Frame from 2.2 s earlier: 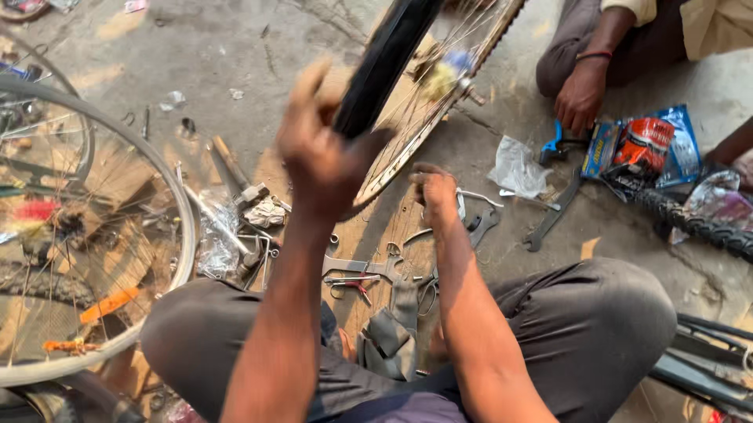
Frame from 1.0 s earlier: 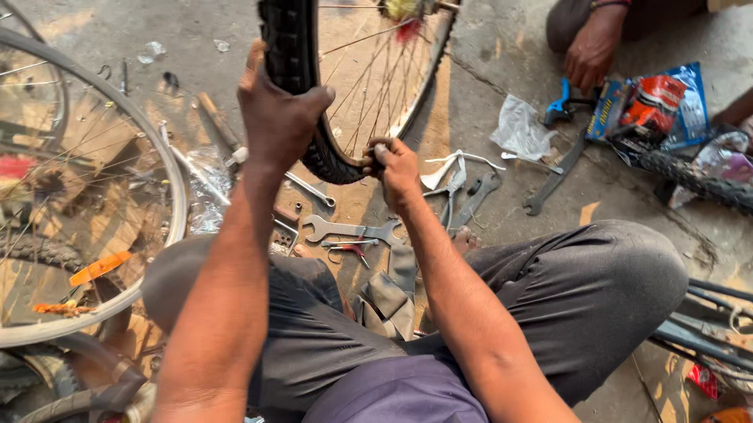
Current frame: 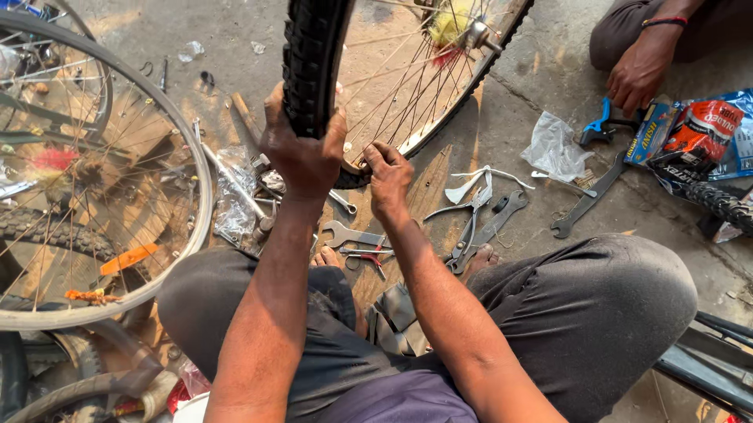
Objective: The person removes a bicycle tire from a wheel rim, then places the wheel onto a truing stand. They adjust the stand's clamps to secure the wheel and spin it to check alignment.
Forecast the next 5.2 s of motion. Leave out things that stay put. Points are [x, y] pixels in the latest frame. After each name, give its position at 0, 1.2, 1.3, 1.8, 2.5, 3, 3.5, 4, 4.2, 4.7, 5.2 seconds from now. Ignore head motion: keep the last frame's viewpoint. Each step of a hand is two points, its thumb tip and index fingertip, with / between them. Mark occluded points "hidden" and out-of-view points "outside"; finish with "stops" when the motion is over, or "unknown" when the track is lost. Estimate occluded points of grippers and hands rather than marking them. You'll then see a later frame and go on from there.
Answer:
bicycle wheel with knobby black tire: [406, 53] [421, 48] [420, 47] [424, 48] [438, 46] [444, 41] [447, 41] [442, 46] [438, 50] [449, 48] [456, 44]
left hand: [338, 109]/[301, 82] [357, 115]/[319, 92] [356, 116]/[320, 93] [365, 110]/[328, 86] [379, 110]/[351, 89] [383, 97]/[356, 76] [387, 101]/[355, 79] [385, 108]/[355, 82] [385, 109]/[355, 87] [389, 109]/[364, 92] [390, 110]/[357, 83]
right hand: [368, 148]/[368, 144] [370, 155]/[363, 159] [373, 155]/[367, 163] [373, 154]/[372, 160] [405, 148]/[400, 149] [412, 158]/[401, 147] [399, 145]/[400, 138] [383, 149]/[388, 159] [379, 148]/[395, 163] [387, 157]/[392, 169] [395, 156]/[389, 166]

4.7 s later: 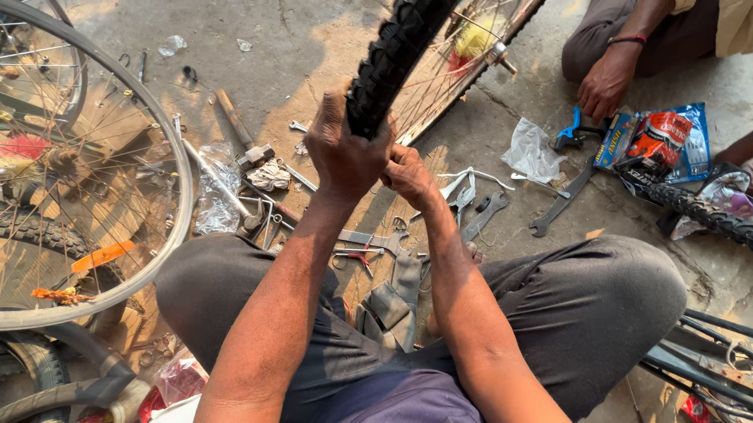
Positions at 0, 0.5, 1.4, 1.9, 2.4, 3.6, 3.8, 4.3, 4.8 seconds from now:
right hand: [376, 157]/[381, 169] [383, 157]/[377, 166] [382, 155]/[385, 169] [378, 155]/[380, 170] [375, 157]/[371, 158] [379, 150]/[380, 145] [381, 142]/[381, 141] [384, 137]/[385, 144] [387, 143]/[384, 157]

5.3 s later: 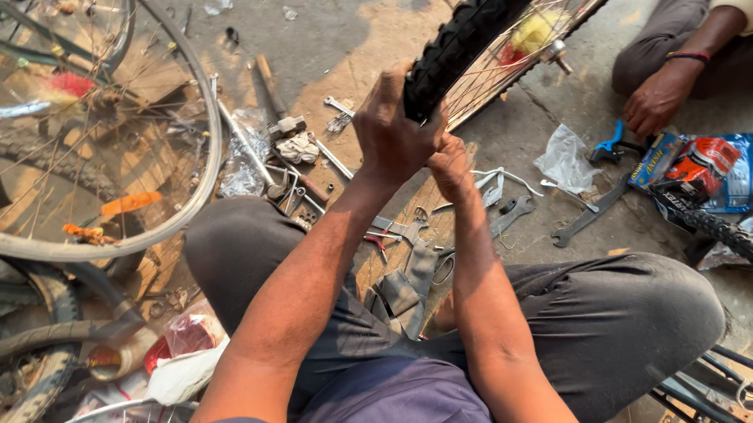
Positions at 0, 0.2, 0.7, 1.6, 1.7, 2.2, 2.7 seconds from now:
bicycle wheel with knobby black tire: [506, 45] [508, 45] [514, 42] [504, 42] [501, 43] [506, 48] [572, 71]
left hand: [440, 96]/[414, 67] [443, 97]/[415, 65] [446, 94]/[418, 65] [437, 97]/[413, 68] [437, 94]/[411, 67] [440, 103]/[411, 73] [454, 86]/[423, 37]
right hand: [420, 142]/[416, 144] [417, 137]/[413, 149] [442, 136]/[432, 141] [422, 137]/[415, 150] [421, 136]/[414, 151] [409, 134]/[405, 142] [388, 148]/[396, 149]

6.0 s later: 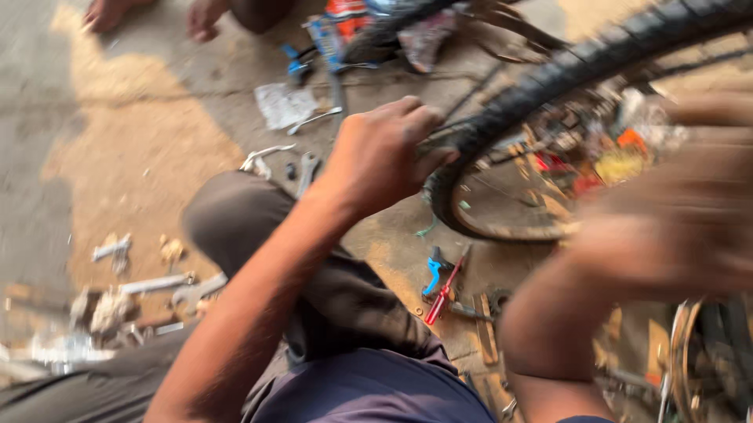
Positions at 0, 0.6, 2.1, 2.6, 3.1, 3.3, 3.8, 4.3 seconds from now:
left hand: [448, 156]/[435, 121] outside outside unknown
right hand: [723, 132]/[750, 118] outside outside outside outside outside outside outside

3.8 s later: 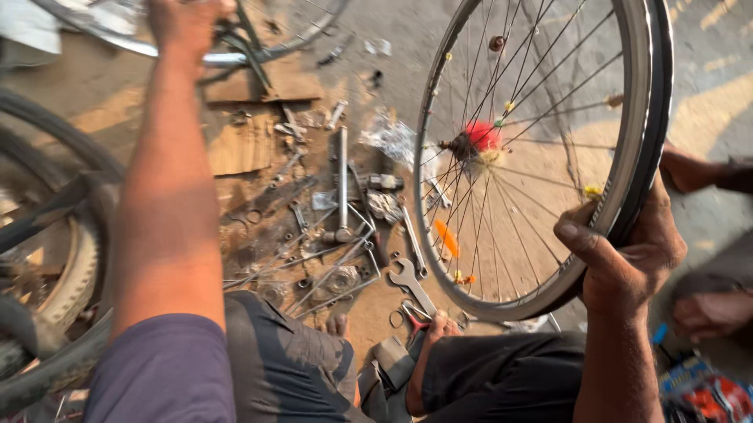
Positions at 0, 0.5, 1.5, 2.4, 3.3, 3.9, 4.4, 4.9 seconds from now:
tireless wheel with orange reflector: [518, 143] [581, 151] [579, 155] [566, 190] [535, 199] stops
shiny chrome spoked wheel: [224, 18] [242, 36] [420, 192] [353, 140] [372, 102] [350, 99] [386, 143] [359, 157]
green metal truing stand: [253, 59] [308, 96] [463, 179] [353, 170] [341, 137] [371, 142] [343, 194] [332, 194]
left hand: outside [320, 40]/[291, 33] [257, 108]/[222, 58] [341, 223]/[356, 233] [309, 124]/[304, 144] [291, 76]/[305, 78] [313, 159]/[317, 176] [231, 183]/[234, 186]
right hand: [562, 222]/[618, 162] [628, 181]/[665, 142] [638, 173]/[704, 132] [611, 253]/[620, 258] [447, 61]/[449, 58] [445, 70]/[445, 68] [458, 97]/[438, 111] [443, 123]/[432, 131]

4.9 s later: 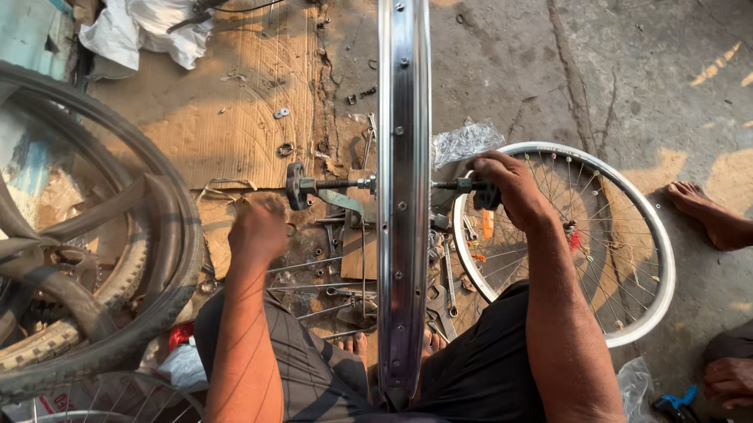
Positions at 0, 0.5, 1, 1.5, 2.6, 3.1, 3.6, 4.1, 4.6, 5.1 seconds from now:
shiny chrome spoked wheel: [402, 188] [414, 189] [414, 189] [414, 189] [408, 182] [403, 183] [395, 196] [267, 224] [8, 219] [59, 212]
green metal truing stand: [371, 217] [371, 233] stops
left hand: [280, 199]/[281, 202] [320, 162]/[312, 165] [320, 143]/[317, 157] [325, 164]/[314, 179] [386, 194]/[383, 194] [382, 193]/[385, 200] [382, 210]/[392, 208] [231, 270]/[251, 236] outside [53, 188]/[102, 185]
right hand: [481, 163]/[469, 168] [492, 183]/[479, 169] [498, 178]/[489, 165] [504, 194]/[489, 172] [504, 155]/[486, 171] [522, 169]/[516, 157] [508, 162]/[495, 178] [482, 151]/[486, 151] [381, 189]/[383, 171] [405, 195]/[407, 182]

